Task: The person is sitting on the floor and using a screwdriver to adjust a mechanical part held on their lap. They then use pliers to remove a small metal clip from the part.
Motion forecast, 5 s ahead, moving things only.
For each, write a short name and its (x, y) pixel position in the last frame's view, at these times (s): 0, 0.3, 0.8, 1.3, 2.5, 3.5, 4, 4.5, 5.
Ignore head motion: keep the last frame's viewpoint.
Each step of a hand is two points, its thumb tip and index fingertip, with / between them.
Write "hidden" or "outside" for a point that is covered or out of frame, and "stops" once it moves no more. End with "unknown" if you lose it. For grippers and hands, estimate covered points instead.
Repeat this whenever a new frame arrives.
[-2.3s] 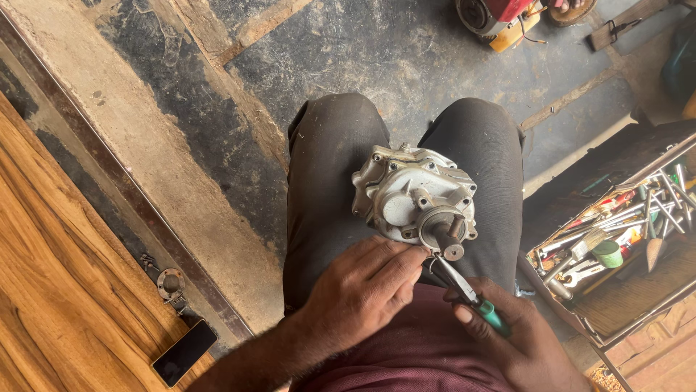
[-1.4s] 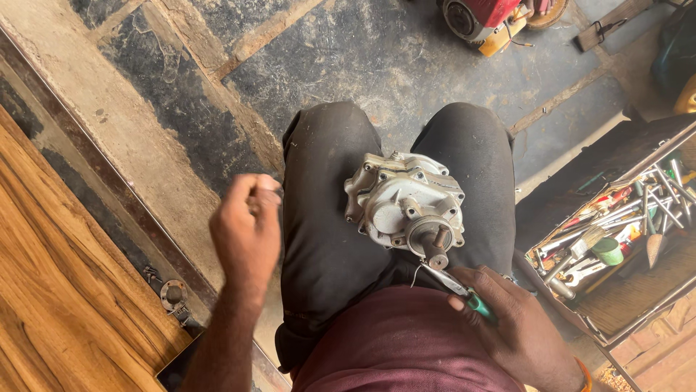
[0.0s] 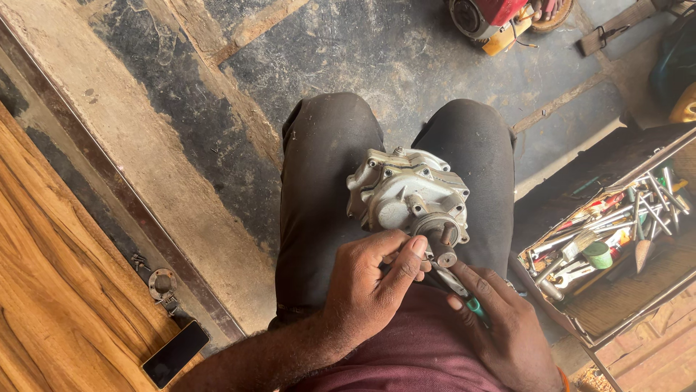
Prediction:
green-handled needle-nose pliers: (462, 292) (463, 296) (464, 296) (442, 279) (455, 271) (464, 278) (469, 289) (514, 248) (481, 210)
left hand: (424, 245)/(422, 263) (425, 248)/(422, 267) (424, 249)/(423, 266) (414, 242)/(414, 246) (427, 224)/(428, 235) (430, 247)/(406, 259) (431, 249)/(412, 262) (429, 253)/(410, 264) (442, 264)/(428, 260)
right hand: (448, 306)/(452, 260) (449, 310)/(452, 264) (448, 305)/(457, 271) (431, 290)/(444, 267) (463, 285)/(439, 302) (489, 319)/(443, 284) (479, 326)/(450, 308) (477, 267)/(467, 253) (441, 235)/(428, 211)

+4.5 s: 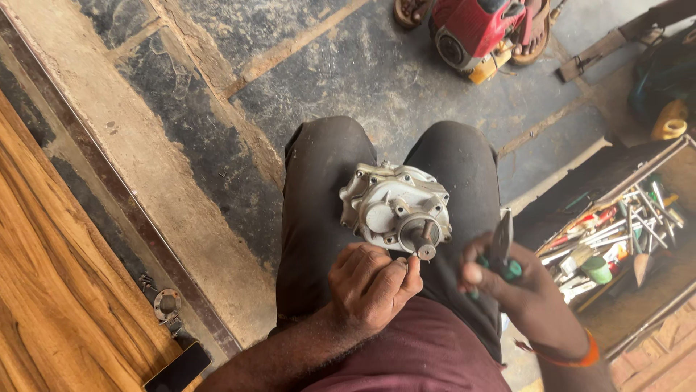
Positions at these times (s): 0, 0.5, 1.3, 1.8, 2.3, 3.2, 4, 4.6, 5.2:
silver metal gearbox: (396, 208) (390, 203) (387, 190) (382, 190) (392, 214) (392, 214) (411, 240) (394, 257) (409, 223)
green-handled needle-nose pliers: (499, 253) (461, 214) (459, 190) (455, 192) (520, 135) (483, 242) (485, 236) hidden hidden
small wire clip: (415, 254) (418, 260) (409, 242) (428, 260) hidden hidden hidden hidden hidden
short dark metal pin: (426, 231) hidden hidden hidden (469, 169) hidden hidden hidden hidden
left hand: (417, 258)/(400, 268) (429, 267)/(415, 262) (413, 243)/(404, 249) (411, 262)/(408, 259) (320, 206)/(298, 179) (254, 157)/(247, 144) (409, 237)/(377, 211) (441, 227)/(398, 192) (398, 180)/(399, 165)
right hand: (465, 272)/(456, 260) (425, 237)/(414, 218) (422, 222)/(424, 210) (416, 219)/(418, 206) (481, 159)/(482, 155) (475, 239)/(483, 235) (470, 231)/(475, 235) (519, 253)/(515, 249) (437, 226)/(441, 203)

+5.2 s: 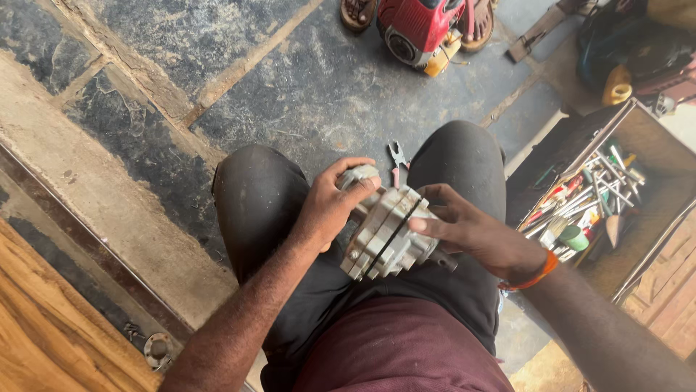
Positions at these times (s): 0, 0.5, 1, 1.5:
silver metal gearbox: (389, 228) (362, 221) (373, 229) (388, 222)
left hand: (373, 184)/(373, 168) (360, 178)/(359, 166) (370, 187)/(369, 175) (390, 182)/(388, 166)
right hand: (419, 223)/(420, 199) (383, 228)/(400, 216) (391, 235)/(415, 215) (409, 243)/(438, 208)

